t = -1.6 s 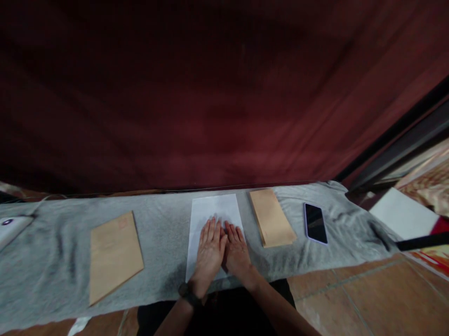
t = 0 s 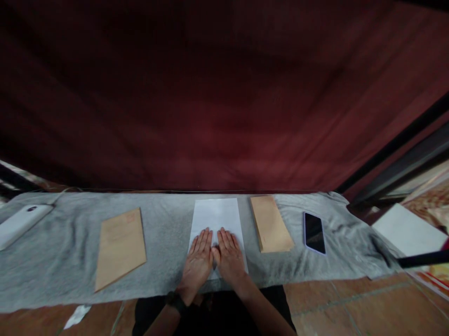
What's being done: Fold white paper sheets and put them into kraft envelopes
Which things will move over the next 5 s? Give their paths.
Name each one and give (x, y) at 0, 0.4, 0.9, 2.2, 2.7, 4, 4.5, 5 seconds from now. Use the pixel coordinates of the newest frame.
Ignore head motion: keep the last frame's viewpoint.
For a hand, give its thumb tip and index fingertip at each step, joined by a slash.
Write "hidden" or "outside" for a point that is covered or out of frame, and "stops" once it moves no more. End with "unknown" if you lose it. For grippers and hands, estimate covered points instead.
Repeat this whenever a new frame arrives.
white paper sheet: (217, 233) (217, 233) (217, 233) (217, 233) (217, 233) (216, 254) (215, 255) (216, 249)
left hand: (209, 251)/(212, 233) (195, 260)/(192, 242) (221, 278)/(222, 255) (195, 247)/(192, 231) (195, 283)/(205, 261) (181, 286)/(200, 276) (184, 278)/(199, 272) (188, 271)/(197, 266)
right hand: (213, 250)/(217, 234) (231, 254)/(234, 236) (228, 262)/(229, 244) (236, 274)/(236, 252) (235, 278)/(234, 256) (245, 282)/(235, 274) (245, 275)/(236, 268) (243, 267)/(234, 264)

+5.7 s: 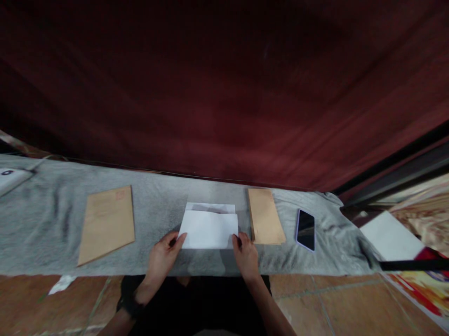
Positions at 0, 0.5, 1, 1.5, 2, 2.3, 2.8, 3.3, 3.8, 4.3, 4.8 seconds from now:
left hand: (185, 235)/(183, 240) (187, 225)/(184, 227) (188, 224)/(184, 226) (206, 222)/(205, 210) (203, 223)/(198, 209) (200, 223)/(199, 210) (206, 221)/(202, 206) (203, 220)/(199, 207) (196, 222)/(191, 208) (193, 224)/(186, 211) (191, 224)/(187, 220)
right hand: (235, 237)/(234, 240) (235, 228)/(237, 229) (221, 225)/(222, 213) (211, 230)/(214, 216) (222, 225)/(225, 212) (203, 219)/(207, 208) (222, 220)/(226, 207) (222, 221)/(226, 208) (209, 224)/(213, 211) (224, 229)/(230, 215) (220, 232)/(226, 216)

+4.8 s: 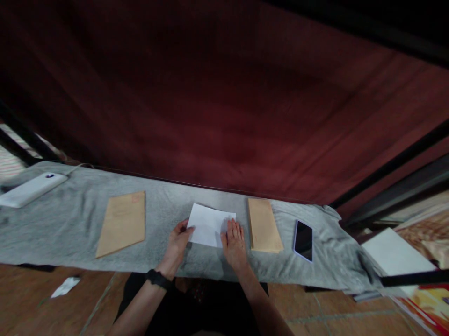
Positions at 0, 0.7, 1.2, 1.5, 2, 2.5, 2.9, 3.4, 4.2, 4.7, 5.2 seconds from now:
left hand: (196, 225)/(192, 222) (204, 228)/(200, 219) (194, 229)/(191, 213) (198, 227)/(196, 213) (208, 230)/(207, 217) (206, 230)/(207, 217) (201, 229)/(196, 215) (201, 230)/(196, 216) (187, 194)/(181, 182) (210, 245)/(212, 229) (202, 248)/(202, 230)
right hand: (221, 236)/(227, 221) (232, 224)/(228, 215) (219, 231)/(219, 219) (212, 232)/(215, 218) (213, 230)/(215, 219) (211, 224)/(214, 213) (223, 226)/(229, 214) (210, 236)/(214, 222) (221, 238)/(225, 224) (217, 235)/(221, 222) (217, 231)/(220, 218)

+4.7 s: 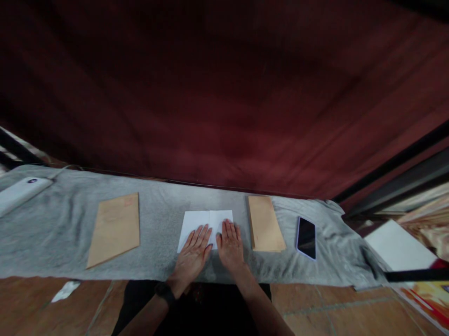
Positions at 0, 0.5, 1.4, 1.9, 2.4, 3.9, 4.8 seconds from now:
left hand: (209, 248)/(211, 231) (201, 251)/(201, 232) (204, 230)/(201, 216) (204, 231)/(204, 217) (205, 237)/(208, 223) (204, 263)/(215, 247) (201, 246)/(210, 232)
right hand: (217, 236)/(220, 223) (216, 233)/(219, 218) (220, 232)/(223, 218) (212, 230)/(214, 217) (216, 231)/(220, 217) (217, 234)/(214, 222) (206, 261)/(205, 242)

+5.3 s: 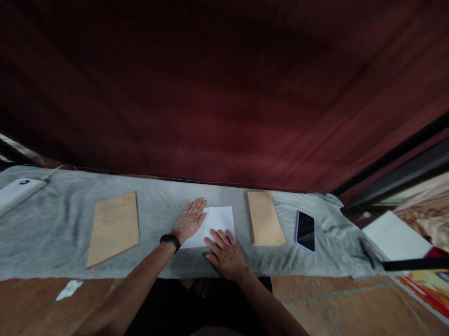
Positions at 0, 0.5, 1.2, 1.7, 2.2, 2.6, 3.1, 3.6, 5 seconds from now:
left hand: (204, 216)/(205, 202) (200, 256)/(202, 235) (213, 263)/(215, 241) (213, 262)/(216, 241) (210, 247)/(211, 229) (204, 228)/(203, 213) (202, 232)/(203, 217) (200, 233)/(202, 216) (209, 228)/(208, 214)
right hand: (206, 258)/(205, 241) (212, 252)/(215, 234) (210, 236)/(209, 224) (222, 215)/(225, 204) (215, 242)/(217, 226) (214, 241)/(217, 226) (214, 241)/(218, 225) (213, 241)/(218, 224) (214, 227)/(214, 215)

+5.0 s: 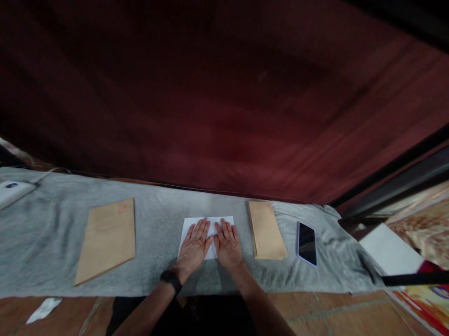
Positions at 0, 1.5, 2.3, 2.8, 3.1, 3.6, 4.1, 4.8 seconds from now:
white paper sheet: (208, 237) (208, 237) (209, 238) (215, 220) (206, 250) (207, 246) (212, 240) (210, 241)
left hand: (210, 239)/(210, 224) (206, 268)/(213, 249) (204, 271)/(208, 249) (176, 246)/(172, 229) (174, 248)/(177, 235) (227, 253)/(233, 239) unknown
right hand: (215, 237)/(216, 224) (217, 259)/(218, 241) (234, 242)/(233, 241) (234, 237)/(227, 232) (217, 282)/(207, 276) (215, 289)/(209, 268) (229, 264)/(221, 254) (232, 226)/(234, 212)

